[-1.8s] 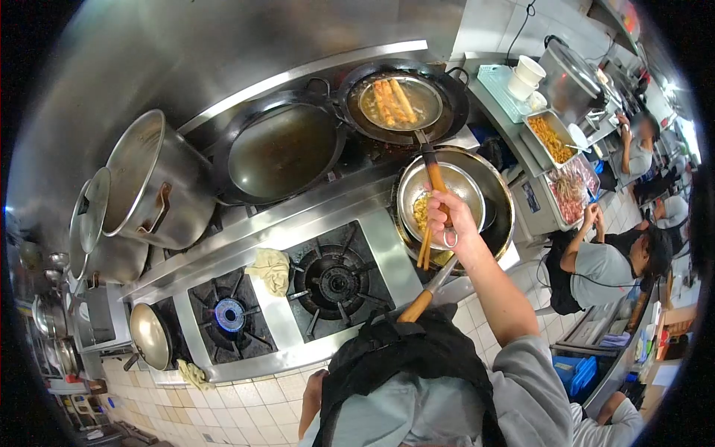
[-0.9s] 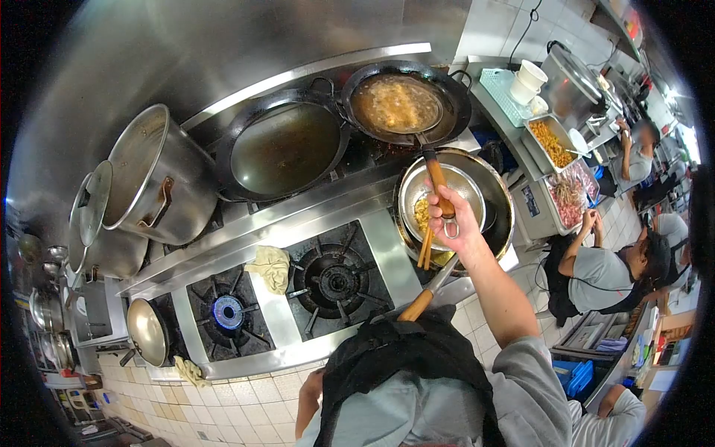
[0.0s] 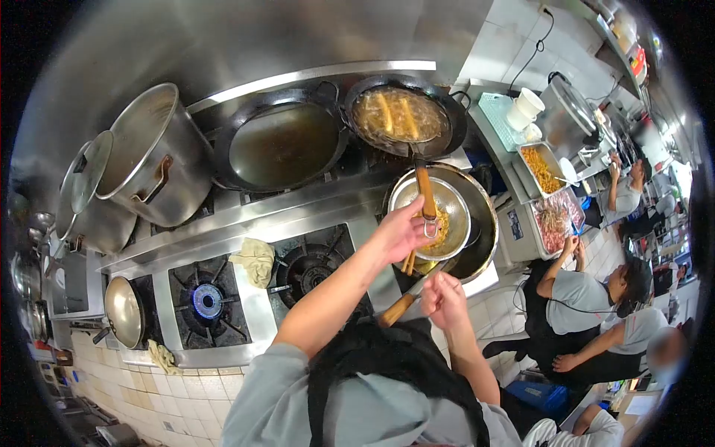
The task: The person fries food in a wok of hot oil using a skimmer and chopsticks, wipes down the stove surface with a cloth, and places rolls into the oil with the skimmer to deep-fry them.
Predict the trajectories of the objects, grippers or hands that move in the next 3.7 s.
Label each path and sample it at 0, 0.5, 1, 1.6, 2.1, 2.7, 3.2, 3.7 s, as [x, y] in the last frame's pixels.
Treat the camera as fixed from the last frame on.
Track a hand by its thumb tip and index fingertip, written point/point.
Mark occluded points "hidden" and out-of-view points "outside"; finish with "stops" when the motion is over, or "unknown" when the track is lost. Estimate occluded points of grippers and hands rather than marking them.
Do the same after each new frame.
golden fried spring rolls: [397, 115] [405, 115] [412, 115] [414, 111] [429, 117] [450, 128] [440, 129] [438, 126]
left hand: [419, 201]/[430, 208] [402, 190]/[403, 196] [402, 189]/[405, 197] [402, 197]/[398, 201] [411, 200]/[407, 202] [401, 201]/[400, 202] [391, 193]/[394, 195] [395, 195]/[397, 197]

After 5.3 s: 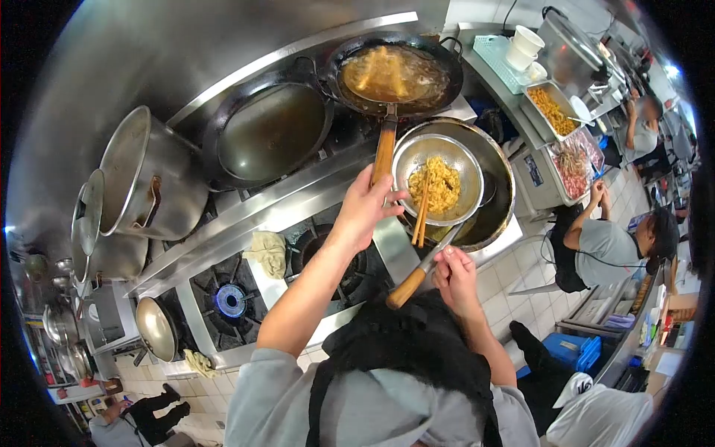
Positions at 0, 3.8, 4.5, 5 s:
mesh skimmer with wooden handle: [391, 112] [382, 119] [382, 119] [374, 116]
left hand: [390, 178]/[388, 169] [201, 368]/[190, 339] [305, 317]/[301, 312] [295, 333]/[286, 330]
right hand: [450, 248]/[439, 258] [450, 214]/[440, 223] [391, 160]/[373, 173] [367, 149]/[352, 147]

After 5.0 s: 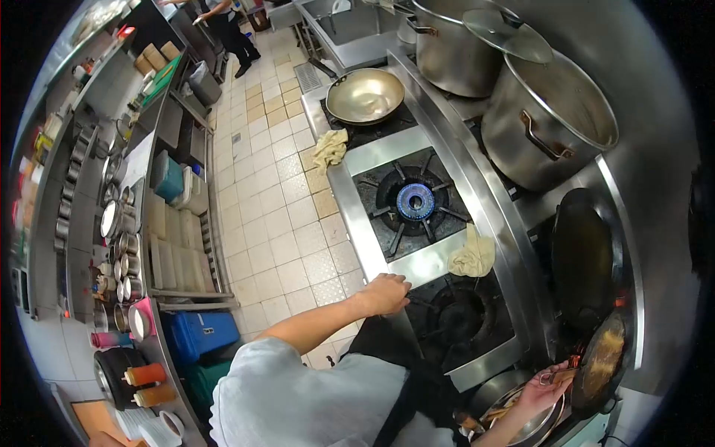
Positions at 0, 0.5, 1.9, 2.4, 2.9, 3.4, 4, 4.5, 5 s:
mesh skimmer with wooden handle: [581, 363] [573, 385] [584, 402] [582, 429] [582, 400] [589, 392] [588, 424] [576, 411] [582, 389]
golden fried spring rolls: [604, 353] [606, 354] [610, 361] [608, 369] [610, 367] [614, 358] [613, 362] [613, 362] [613, 349]
left hand: [407, 303]/[406, 289] [421, 325]/[423, 311] [433, 341]/[435, 328] [429, 339]/[433, 327] [426, 335]/[430, 323] [423, 337]/[426, 322] [425, 338]/[429, 325] [423, 334]/[426, 319] [423, 334]/[425, 320]
right hand: [569, 379]/[570, 362] [560, 398]/[561, 387] [549, 421]/[547, 421] [546, 443]/[543, 443] [551, 424]/[551, 422] [556, 421]/[558, 415] [548, 444]/[548, 443] [541, 438]/[543, 435] [555, 423]/[557, 414]

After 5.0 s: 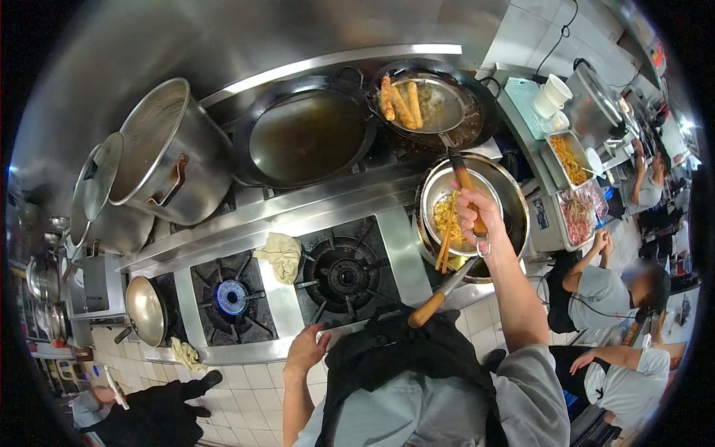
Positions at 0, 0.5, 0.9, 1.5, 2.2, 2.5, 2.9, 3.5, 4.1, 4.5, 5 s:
mesh skimmer with wooden handle: [446, 140] [464, 136] [466, 138] [455, 150] [481, 146] [498, 135] [496, 149] [463, 208] [467, 202] [490, 147] [493, 126]
golden fried spring rolls: [400, 103] [413, 110] [407, 104] stops
bunch of white spring rolls: [116, 388] [116, 388] [116, 388] [116, 388] [206, 329] [211, 313] [265, 207] [484, 132] [468, 151] [484, 105] [471, 101]
left hand: [329, 334]/[320, 326] [333, 333]/[325, 325] [334, 329]/[327, 317] [243, 343]/[185, 311] [203, 314]/[175, 290] [177, 301]/[162, 264] [270, 193]/[232, 146] [452, 155]/[479, 134] [380, 144]/[391, 90] [261, 295]/[250, 274] [280, 327]/[270, 312]
right hand: [466, 191]/[457, 186] [473, 206]/[471, 204] [478, 211]/[475, 205] [466, 214]/[464, 213] [481, 218]/[480, 219] [487, 214]/[486, 207] [499, 230]/[492, 217] [496, 316]/[481, 293] [502, 303]/[485, 284] [503, 217]/[493, 202] [488, 186]/[487, 185]

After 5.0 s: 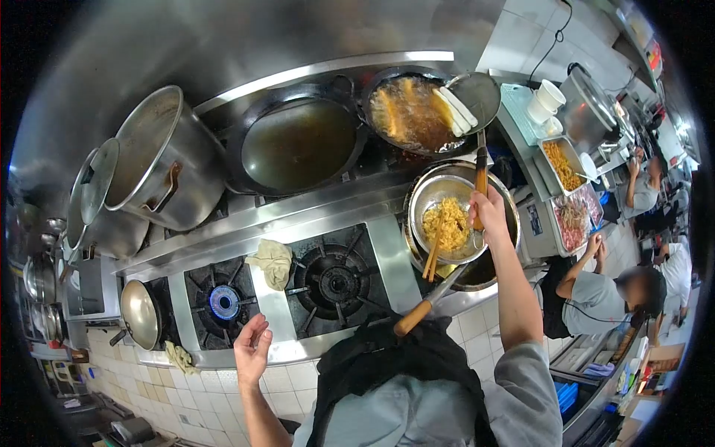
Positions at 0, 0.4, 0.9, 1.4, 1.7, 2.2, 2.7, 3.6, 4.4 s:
mesh skimmer with wooden handle: [481, 134] [504, 134] [478, 128] [465, 117] [483, 118] [480, 128] [460, 143] [486, 141] [454, 126]
left hand: [269, 332]/[260, 318] [278, 338]/[269, 323] [317, 356]/[310, 341] [309, 353]/[303, 341] [299, 353]/[292, 342] stops
right hand: [476, 194]/[476, 193] [493, 196]/[492, 188] [476, 199]/[474, 192] [473, 201]/[471, 187] [483, 190]/[481, 178] [484, 190]/[482, 177] [478, 191]/[473, 186] [490, 206]/[488, 205] [460, 199]/[460, 199]

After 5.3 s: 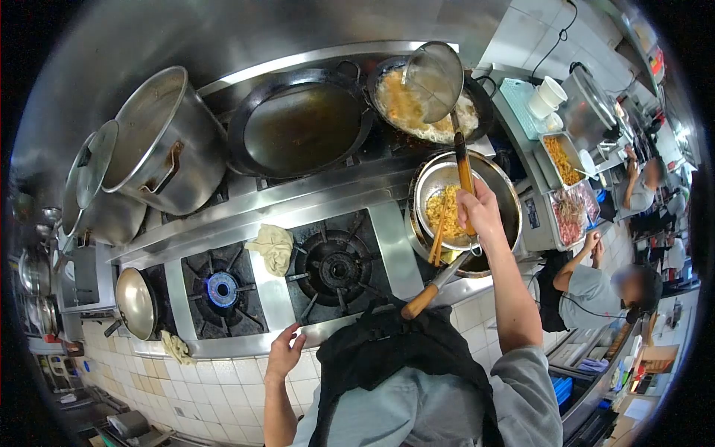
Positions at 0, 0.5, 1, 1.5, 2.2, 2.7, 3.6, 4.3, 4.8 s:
mesh skimmer with wooden handle: [455, 118] [461, 121] [454, 122] [443, 125] [451, 132] [464, 134] [477, 149] [467, 143] [442, 146]
left hand: [304, 337]/[298, 325] [303, 339]/[296, 327] [301, 336]/[295, 324] [301, 337]/[294, 326] [304, 330]/[299, 320] [312, 323]/[305, 310] [324, 318]/[323, 302] [338, 364]/[335, 351] [327, 381]/[315, 378]
right hand: [460, 193]/[457, 188] [464, 191]/[460, 185] [458, 191]/[456, 187] [454, 194]/[453, 190] [462, 202]/[458, 191] [470, 219]/[465, 209] [469, 230]/[471, 209] [467, 229]/[467, 214] [458, 223]/[455, 217]

